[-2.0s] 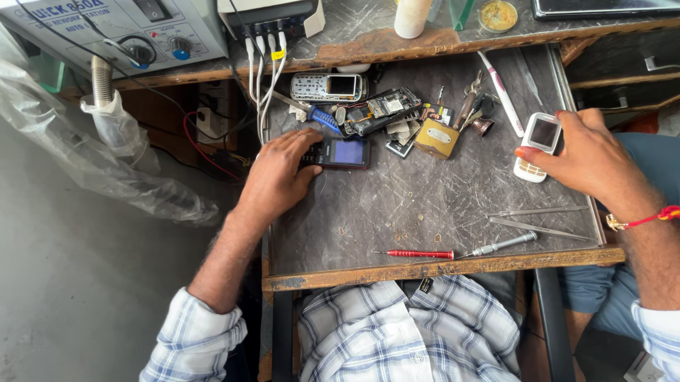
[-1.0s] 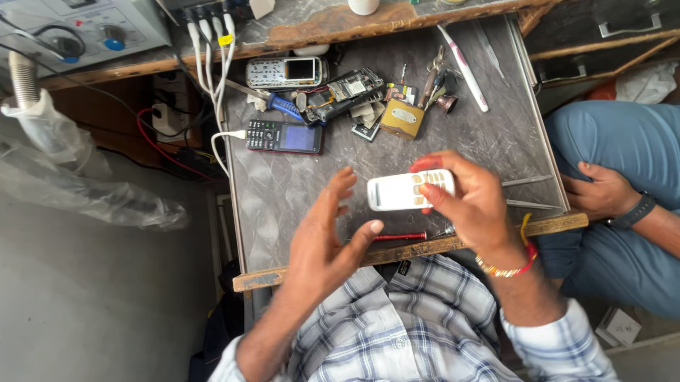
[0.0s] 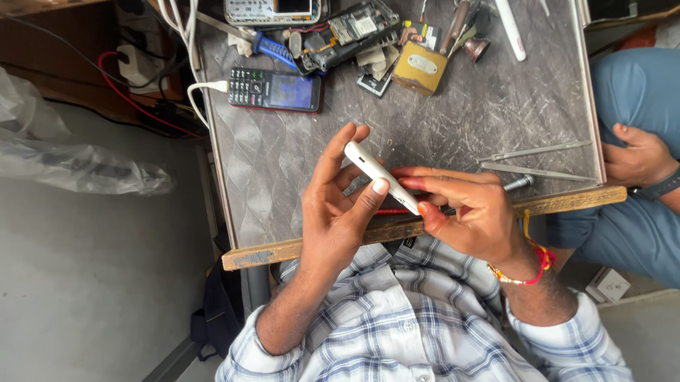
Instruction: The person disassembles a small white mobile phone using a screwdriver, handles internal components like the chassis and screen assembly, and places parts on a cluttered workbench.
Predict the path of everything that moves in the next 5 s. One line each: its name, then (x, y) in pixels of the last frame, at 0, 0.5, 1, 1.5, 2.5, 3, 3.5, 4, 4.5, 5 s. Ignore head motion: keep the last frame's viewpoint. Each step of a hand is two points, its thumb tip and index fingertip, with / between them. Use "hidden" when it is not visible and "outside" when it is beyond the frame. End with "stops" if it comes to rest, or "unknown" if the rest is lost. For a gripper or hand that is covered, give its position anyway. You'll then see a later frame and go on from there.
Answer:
small white mobile phone: (381, 177) (379, 178) (378, 180) (377, 178) (388, 168) (383, 144) (387, 147) (389, 152) (383, 157) (374, 171)
white phone back cover: hidden hidden hidden hidden hidden hidden hidden hidden (396, 139) (511, 108)
left hand: (386, 186)/(353, 127) (393, 183)/(357, 131) (391, 185)/(357, 133) (392, 184)/(355, 135) (402, 188)/(374, 126) (393, 174)/(377, 117) (392, 179)/(383, 119) (396, 180)/(386, 120) (401, 180)/(376, 113) (365, 164)/(356, 118)
right hand: (418, 205)/(407, 177) (409, 212)/(394, 170) (412, 216)/(393, 172) (408, 206)/(389, 172) (405, 187)/(395, 158) (394, 161)/(401, 151) (402, 156)/(393, 127) (400, 162)/(395, 127) (404, 145)/(396, 115) (518, 81)/(504, 65)

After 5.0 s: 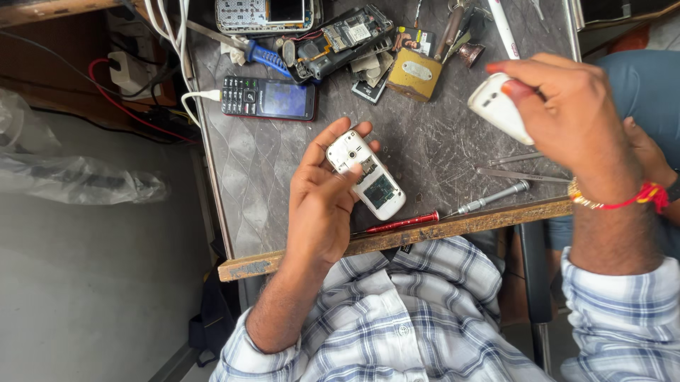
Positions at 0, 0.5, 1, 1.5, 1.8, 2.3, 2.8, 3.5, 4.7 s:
small white mobile phone: (365, 175) (367, 179) (364, 168) (381, 169) (377, 159) (377, 165) (380, 172) (381, 171) (358, 175)
white phone back cover: (504, 108) (521, 106) (503, 102) stops
red precision screwdriver: (399, 224) (399, 224) (399, 224) (399, 224) (399, 224) (399, 224) (399, 224) (371, 195) (291, 164)
left hand: (357, 169)/(347, 121) (334, 154)/(346, 123) (338, 151)/(342, 116) (356, 173)/(372, 133) (353, 162)/(365, 122) (350, 178)/(362, 122) (348, 188)/(357, 140) (350, 189)/(358, 138) (327, 179)/(343, 153)
right hand: (511, 83)/(496, 67) (525, 93)/(522, 69) (374, 212)/(387, 158) (395, 193)/(415, 160) (387, 192)/(409, 153) (391, 201)/(405, 156) (398, 207)/(404, 161) (409, 254)/(403, 223) (387, 199)/(398, 176)

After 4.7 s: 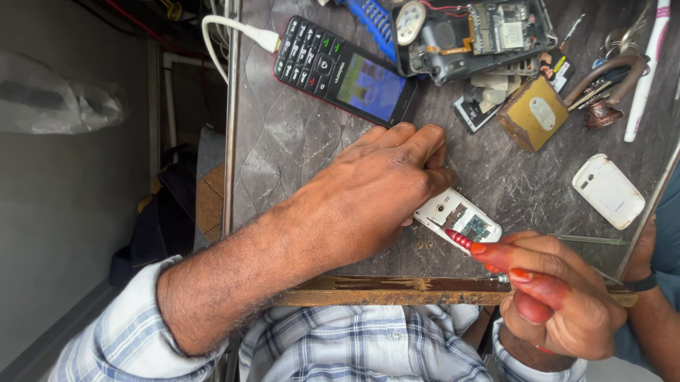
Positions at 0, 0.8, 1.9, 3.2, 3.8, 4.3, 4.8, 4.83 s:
red precision screwdriver: (483, 253) (461, 240) (453, 224) (445, 220) (453, 223) (459, 228) (488, 206) (487, 207)
left hand: (413, 201)/(447, 179) (414, 198)/(444, 182) (415, 211)/(451, 183) (419, 214)/(436, 187) (423, 211)/(440, 182) (424, 212)/(449, 185) (422, 219)/(450, 186) (422, 219)/(449, 186)
right hand: (528, 307)/(530, 266) (484, 263)/(500, 244) (485, 266)/(501, 249) (488, 258)/(461, 227) (489, 253)/(488, 219) (503, 268)/(486, 234) (531, 235)/(514, 202) (528, 234)/(513, 202)

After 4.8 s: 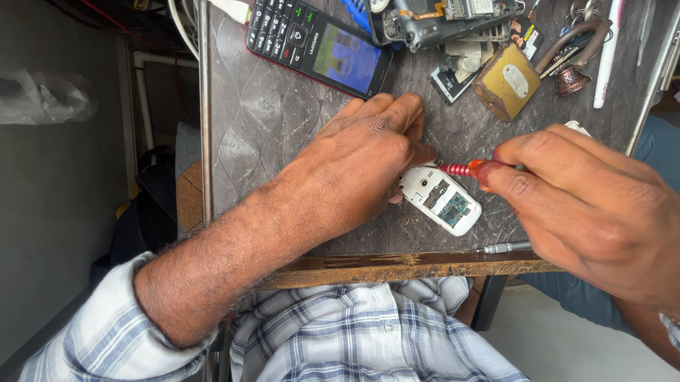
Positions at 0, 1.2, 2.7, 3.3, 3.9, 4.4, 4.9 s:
small white mobile phone: (440, 198) (438, 204) (436, 208) (434, 209) (435, 207) (433, 212) (424, 210)
red precision screwdriver: (465, 170) (461, 172) (447, 176) (455, 175) (485, 183) (593, 216) (596, 267)
left hand: (403, 192)/(428, 156) (399, 179)/(430, 164) (401, 181)/(423, 167) (400, 183)/(430, 165) (400, 183)/(433, 164) (392, 206)/(421, 156) (577, 259)/(582, 225)
right hand: (506, 196)/(490, 164) (483, 198)/(510, 186) (492, 221)/(465, 178) (488, 206)/(481, 168) (507, 206)/(512, 172) (613, 225)/(618, 216) (611, 278)/(622, 268)

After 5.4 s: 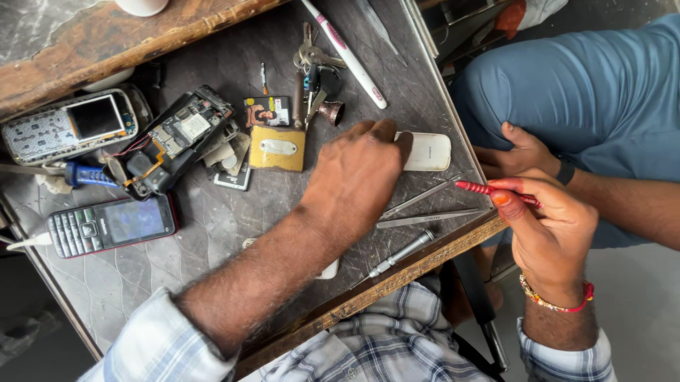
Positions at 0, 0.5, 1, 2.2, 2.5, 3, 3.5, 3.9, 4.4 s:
small white mobile phone: (325, 267) (325, 267) (325, 267) (325, 267) (325, 267) (325, 267) (302, 272) (297, 275) (285, 275)
red precision screwdriver: (487, 190) (417, 268) (289, 313) (350, 314) (460, 227) (482, 248) (383, 283) (382, 277) (399, 263)
left hand: (363, 164)/(392, 140) (193, 309)/(193, 282) (215, 330)/(203, 300) (247, 350)/(245, 313) (328, 222)/(347, 202) (292, 277)/(303, 231) (268, 319)/(269, 252) (260, 318)/(258, 254) (223, 323)/(214, 251)
right hand: (498, 196)/(496, 189) (418, 273)/(422, 253) (291, 321)/(289, 303) (361, 326)/(362, 298) (470, 246)/(471, 228) (493, 269)/(495, 244) (399, 291)/(423, 249) (399, 287)/(430, 249) (412, 268)/(443, 232)

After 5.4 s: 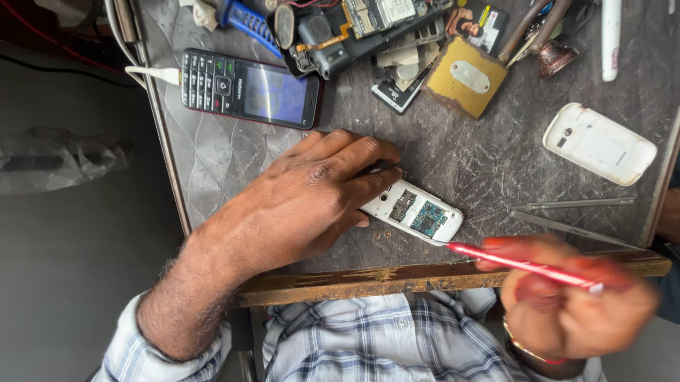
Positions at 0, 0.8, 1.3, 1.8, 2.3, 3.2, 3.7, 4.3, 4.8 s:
small white mobile phone: (412, 210) (385, 223) (387, 220) (378, 229) (372, 226) (377, 226) (380, 229) (389, 232) (388, 231)
red precision screwdriver: (518, 263) (435, 254) (419, 256) (396, 223) (390, 232) (394, 227) (397, 238) (424, 241) (447, 236)
left hand: (365, 231)/(397, 177) (354, 209)/(386, 180) (354, 208)/(387, 178) (365, 199)/(384, 180) (366, 198)/(382, 183) (370, 199)/(387, 182) (373, 201)/(387, 183) (367, 206)/(390, 185) (365, 200)/(389, 181)
right hand: (544, 275)/(580, 259) (450, 268)/(477, 250) (419, 257)/(447, 250) (430, 249)/(458, 238) (442, 285)/(432, 272) (441, 264)/(442, 248) (445, 275)/(432, 251) (453, 277)/(460, 257) (466, 264)/(489, 250)

